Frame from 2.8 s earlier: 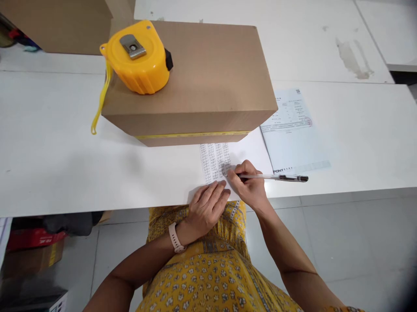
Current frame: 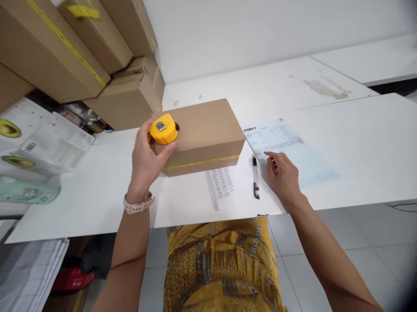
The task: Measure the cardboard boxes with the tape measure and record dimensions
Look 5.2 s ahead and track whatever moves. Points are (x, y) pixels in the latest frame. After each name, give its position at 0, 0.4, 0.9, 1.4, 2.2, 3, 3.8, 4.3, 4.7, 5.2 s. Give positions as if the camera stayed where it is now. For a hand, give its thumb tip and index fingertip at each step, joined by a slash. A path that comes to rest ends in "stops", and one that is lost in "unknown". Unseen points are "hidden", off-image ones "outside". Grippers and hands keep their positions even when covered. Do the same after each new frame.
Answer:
cardboard box with yellow tape: (198, 136) (198, 136) (198, 136) (198, 136) (198, 136) (198, 136) (198, 136) (200, 138) (198, 126) (201, 131)
yellow tape measure: (164, 129) (177, 142) (164, 138) (129, 129) (136, 130) (204, 187) (166, 197) (133, 174) (182, 220) (205, 221)
left hand: (173, 144)/(153, 122) (177, 145)/(160, 126) (147, 133)/(151, 119) (118, 119)/(127, 123) (122, 118)/(135, 123) (186, 182)/(207, 174) (161, 202)/(161, 174) (129, 175)/(134, 157) (177, 237)/(184, 186) (202, 238)/(212, 198)
right hand: (269, 161)/(263, 155) (271, 153)/(265, 147) (221, 101)/(213, 117) (229, 112)/(232, 115) (226, 111)/(231, 126) (189, 100)/(199, 108) (233, 65)/(223, 88) (232, 112)/(236, 107) (230, 94)/(221, 93) (227, 99)/(206, 85)

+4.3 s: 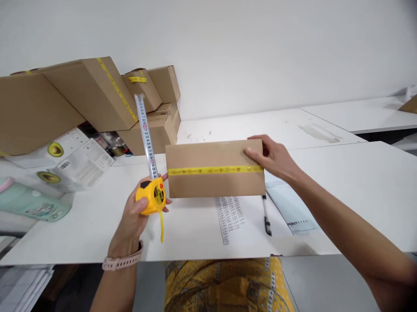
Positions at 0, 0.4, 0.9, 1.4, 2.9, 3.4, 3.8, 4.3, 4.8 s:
cardboard box with yellow tape: (215, 168) (214, 158) (215, 162) (215, 163) (213, 159) (213, 159) (213, 159) (206, 158) (210, 162)
yellow tape measure: (151, 196) (196, 248) (218, 253) (241, 262) (234, 297) (223, 272) (147, 162) (158, 172) (165, 153)
left hand: (155, 196)/(158, 180) (200, 260)/(201, 211) (220, 267)/(225, 227) (252, 282)/(247, 239) outside/(238, 277) (233, 308)/(211, 229) (139, 157)/(152, 156) (158, 168)/(163, 164) (176, 165)/(173, 156)
right hand: (243, 150)/(246, 145) (241, 137)/(234, 135) (238, 139)/(222, 129) (237, 138)/(219, 133) (237, 153)/(233, 162) (248, 233)/(232, 212) unknown

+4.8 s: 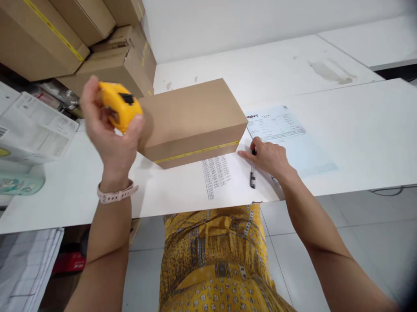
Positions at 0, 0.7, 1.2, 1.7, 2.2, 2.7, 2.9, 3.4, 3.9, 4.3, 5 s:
yellow tape measure: (121, 107) (167, 108) stops
black and clear pen: (253, 169) (285, 185) (256, 180) (256, 180) (255, 179) (257, 179) (257, 178) (258, 178) (256, 177) (260, 175) (260, 176)
left hand: (134, 121)/(133, 109) (217, 182)/(222, 173) (219, 187)/(225, 175) stops
right hand: (243, 149)/(254, 151) (260, 174)/(258, 177) (231, 178)/(235, 183) (231, 178)/(239, 186) (231, 179)/(238, 186) (231, 177)/(240, 185) (231, 177)/(240, 185) (232, 177)/(241, 185) (234, 175)/(241, 177) (234, 177)/(242, 183) (233, 178)/(241, 183)

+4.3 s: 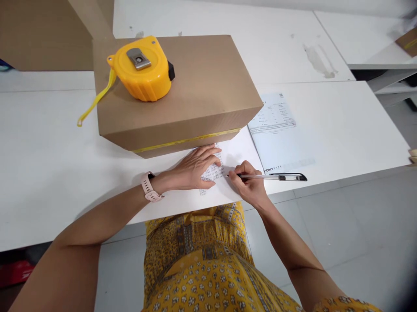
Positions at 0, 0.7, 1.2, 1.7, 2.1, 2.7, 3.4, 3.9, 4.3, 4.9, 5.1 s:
yellow tape measure: (142, 69) (142, 69) (142, 69) (142, 69) (142, 69) (142, 69) (142, 69) (141, 68) (222, 103) (39, 75) (5, 81)
black and clear pen: (268, 177) (267, 176) (268, 176) (268, 176) (269, 176) (270, 175) (238, 153) stops
left hand: (211, 182)/(218, 168) (210, 181)/(218, 168) (210, 182)/(218, 169) (211, 182)/(219, 168) (210, 182)/(218, 168) (210, 182)/(219, 169) (214, 176)/(221, 170) (176, 87)/(149, 47) (275, 135)/(231, 57) outside/(23, 50) outside
right hand: (229, 171)/(237, 178) (228, 172)/(236, 178) (228, 172)/(237, 178) (229, 172)/(237, 178) (230, 170)/(238, 177) (230, 171)/(239, 177) (261, 142)/(248, 131) (261, 139)/(254, 130) (333, 110)/(284, 97) (281, 57)/(288, 51) (259, 59)/(267, 56)

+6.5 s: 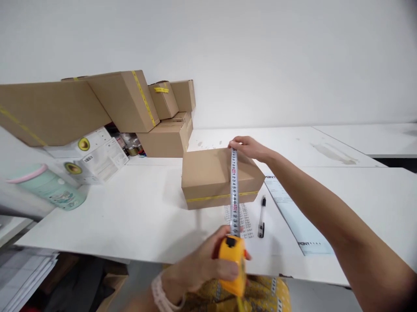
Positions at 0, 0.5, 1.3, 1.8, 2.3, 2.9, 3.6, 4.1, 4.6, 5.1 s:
cardboard box with yellow tape: (220, 177) (220, 177) (220, 177) (225, 168) (225, 163) (225, 163) (219, 180) (221, 174) stops
yellow tape measure: (232, 263) (251, 233) (186, 221) (180, 195) (234, 250) (236, 239) (238, 282) (249, 298) (214, 269) (206, 165)
left hand: (240, 273)/(241, 238) (250, 219)/(254, 211) (195, 221)/(185, 205) (191, 194)/(186, 179) (247, 260)/(244, 229) (249, 257)/(241, 229) outside/(244, 263) outside/(247, 272) (222, 297)/(206, 229) (216, 177)/(210, 158)
right hand: (228, 143)/(232, 150) (223, 148)/(225, 154) (263, 154)/(255, 158) (253, 143)/(254, 147) (250, 143)/(238, 139) (238, 144)/(228, 137) (243, 189)/(239, 178) (309, 207)/(302, 192) (272, 219)/(270, 222) (270, 218)/(265, 208)

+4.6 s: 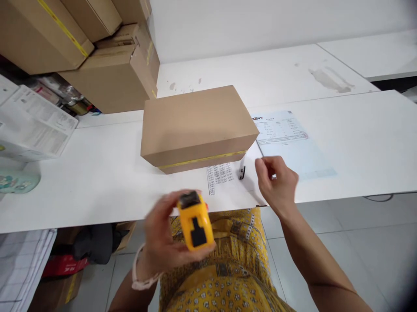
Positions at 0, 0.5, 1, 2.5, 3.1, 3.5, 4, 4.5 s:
yellow tape measure: (195, 222) (171, 112) (170, 117) stops
black and clear pen: (243, 167) (243, 167) (303, 195) (254, 179) stops
left hand: (204, 241)/(181, 190) (187, 127)/(174, 98) (213, 186)/(225, 174) (216, 192)/(226, 169) stops
right hand: (256, 164)/(253, 167) (253, 162)/(248, 153) (305, 190)/(299, 201) (225, 180)/(231, 184) stops

